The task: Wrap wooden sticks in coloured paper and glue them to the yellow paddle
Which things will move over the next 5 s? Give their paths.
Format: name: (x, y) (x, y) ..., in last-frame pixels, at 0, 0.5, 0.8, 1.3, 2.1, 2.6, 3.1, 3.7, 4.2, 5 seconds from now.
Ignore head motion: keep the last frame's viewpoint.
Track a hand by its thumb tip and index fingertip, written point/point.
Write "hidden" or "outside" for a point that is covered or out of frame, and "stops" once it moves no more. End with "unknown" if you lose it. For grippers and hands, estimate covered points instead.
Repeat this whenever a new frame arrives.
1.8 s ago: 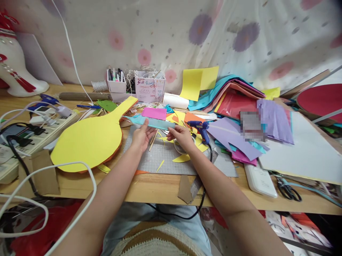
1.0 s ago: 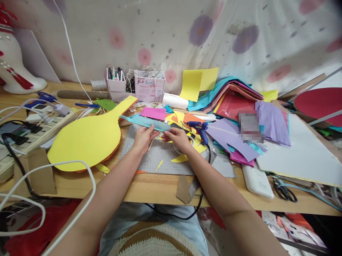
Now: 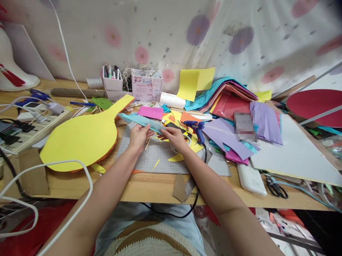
wooden stick wrapped in light blue paper: (145, 122) (148, 121) (146, 121) (146, 118) (140, 115) (145, 115) (145, 115) (145, 116) (146, 116) (151, 118)
white-handled scissors: (173, 146) (173, 146) (173, 146) (174, 141) (176, 139) (172, 141) stops
left hand: (151, 124)/(150, 127) (154, 125)/(154, 127) (153, 125)/(152, 128) (153, 126)/(152, 126) (146, 119)/(145, 120) (152, 121)/(151, 123) (152, 122)/(152, 123) (151, 122)/(151, 123) (155, 124)/(154, 125) (160, 128)/(159, 126)
right hand: (160, 131)/(159, 133) (159, 132)/(160, 133) (161, 130)/(162, 132) (178, 145)/(181, 139) (172, 146)/(178, 142) (168, 146)/(175, 145) (168, 146)/(175, 146) (169, 145)/(178, 147) (168, 147)/(176, 146) (167, 145)/(175, 146)

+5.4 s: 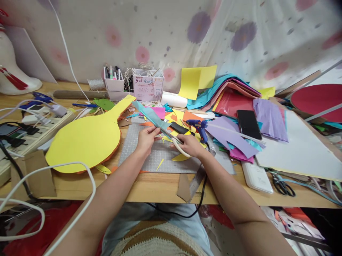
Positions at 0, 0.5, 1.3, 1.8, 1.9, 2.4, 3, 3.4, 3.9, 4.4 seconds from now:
wooden stick wrapped in light blue paper: (153, 119) (155, 119) (159, 120) (158, 119) (158, 120) (140, 116) (149, 118) (148, 116) (147, 118) (151, 119)
white-handled scissors: (173, 140) (173, 140) (173, 138) (172, 138) (172, 139) (177, 143) (179, 144) stops
left hand: (163, 128)/(162, 126) (164, 130)/(164, 126) (169, 132)/(167, 127) (169, 132)/(166, 128) (169, 132)/(166, 128) (148, 122)/(146, 120) (156, 126)/(152, 122) (157, 126)/(154, 122) (157, 127)/(154, 124) (159, 128)/(155, 123)
right hand: (171, 144)/(180, 146) (170, 146)/(178, 147) (169, 143)/(177, 145) (168, 142)/(176, 145) (168, 143)/(175, 145) (188, 151)/(185, 145) (260, 133)/(258, 121) (263, 128)/(262, 117) (204, 117)/(199, 114) (187, 148)/(187, 145)

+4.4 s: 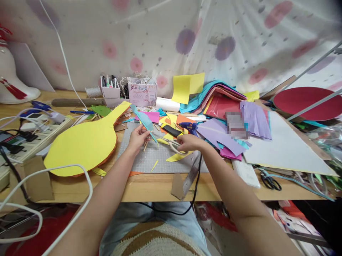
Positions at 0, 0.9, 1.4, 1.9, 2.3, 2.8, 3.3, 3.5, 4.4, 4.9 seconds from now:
wooden stick wrapped in light blue paper: (145, 123) (153, 128) (161, 135) (162, 135) (160, 134) (161, 134) (158, 137) (153, 138) (149, 142) (149, 141)
white-handled scissors: (173, 145) (167, 137) (169, 137) (167, 138) (166, 137) (165, 137) (168, 134) (170, 133) (177, 131) (177, 130)
left hand: (152, 131)/(150, 127) (158, 135)/(149, 120) (165, 139)/(155, 125) (165, 139)/(157, 126) (164, 138)/(159, 127) (164, 139)/(159, 128) (160, 140)/(160, 133) (153, 140)/(157, 134) (148, 143)/(158, 138) (147, 142)/(156, 137)
right hand: (180, 149)/(180, 146) (165, 138)/(165, 146) (164, 137)/(161, 142) (163, 137)/(160, 143) (162, 137)/(162, 144) (161, 137)/(163, 143) (168, 133)/(167, 143) (171, 134)/(168, 143) (177, 134)/(175, 144) (177, 134)/(177, 142)

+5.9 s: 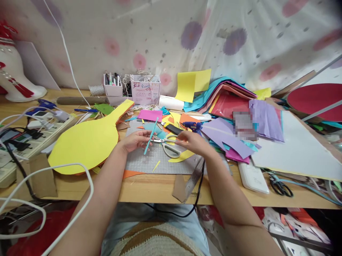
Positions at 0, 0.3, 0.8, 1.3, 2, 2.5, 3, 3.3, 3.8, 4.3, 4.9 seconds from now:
wooden stick wrapped in light blue paper: (151, 137) (152, 135) (148, 125) (147, 125) (148, 126) (150, 126) (150, 126) (151, 127) (152, 128) (153, 130) (155, 131)
blue hot glue gun: (193, 127) (194, 128) (194, 120) (172, 137) (171, 136) (171, 136) (171, 136) (171, 136) (172, 134) (174, 132) (177, 130)
left hand: (150, 139)/(156, 133) (153, 138)/(157, 132) (151, 131)/(149, 126) (150, 129)/(149, 125) (151, 130)/(150, 125) (152, 131)/(150, 126) (151, 131)/(150, 126) (153, 132)/(152, 127) (154, 133)/(154, 128) (155, 134)/(155, 130) (156, 136)/(157, 132)
right hand: (177, 143)/(180, 142) (193, 136)/(200, 135) (190, 128)/(187, 132) (170, 142)/(175, 146) (169, 142)/(175, 147) (169, 141)/(174, 145) (169, 143)/(174, 147) (170, 141)/(173, 145) (171, 140)/(175, 144) (172, 138)/(177, 143) (174, 136)/(176, 141)

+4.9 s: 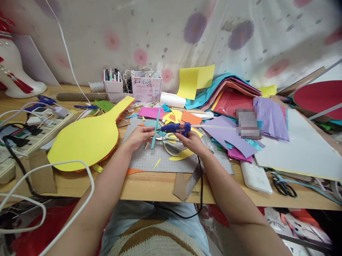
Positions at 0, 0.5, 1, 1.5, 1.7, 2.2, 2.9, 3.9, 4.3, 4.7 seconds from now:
wooden stick wrapped in light blue paper: (156, 129) (157, 130) (157, 132) (157, 135) (158, 135) (158, 136) (158, 137) (143, 119) (144, 120) (149, 122)
blue hot glue gun: (178, 128) (179, 127) (182, 126) (185, 125) (186, 124) (187, 122) (190, 121) (199, 125) stops
left hand: (157, 133)/(157, 129) (157, 135)/(158, 131) (158, 136)/(159, 132) (158, 137)/(159, 134) (157, 138)/(159, 135) (158, 139)/(160, 135) (159, 140)/(160, 137) (148, 124)/(146, 120) (149, 125)/(147, 122) (152, 126)/(150, 124)
right hand: (175, 134)/(177, 139) (177, 132)/(179, 138) (179, 130)/(181, 137) (181, 129)/(183, 134) (182, 128)/(183, 133) (184, 127)/(185, 132) (186, 125)/(190, 135) (194, 130)/(197, 131) (201, 142)/(212, 145) (162, 137)/(164, 133)

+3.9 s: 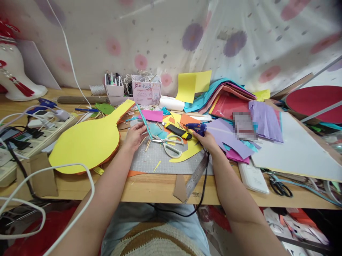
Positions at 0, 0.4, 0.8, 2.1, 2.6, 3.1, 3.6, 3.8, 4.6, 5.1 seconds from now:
wooden stick wrapped in light blue paper: (144, 122) (145, 123) (149, 125) (147, 124) (149, 122) (148, 125) (149, 128) stops
left hand: (149, 127)/(147, 123) (150, 128)/(148, 125) (153, 129)/(151, 127) (155, 128)/(154, 128) (159, 130)/(157, 130) (156, 127)/(155, 130) (156, 127)/(155, 131) (155, 127)/(155, 129) (159, 130)/(157, 130) (152, 125)/(153, 127)
right hand: (193, 132)/(196, 134) (200, 144)/(211, 147) (162, 140)/(164, 136) (158, 134)/(158, 139) (159, 131)/(159, 139) (158, 136)/(161, 140) (158, 137)/(160, 141) (158, 137)/(160, 140) (158, 136)/(157, 140) (156, 138)/(157, 142)

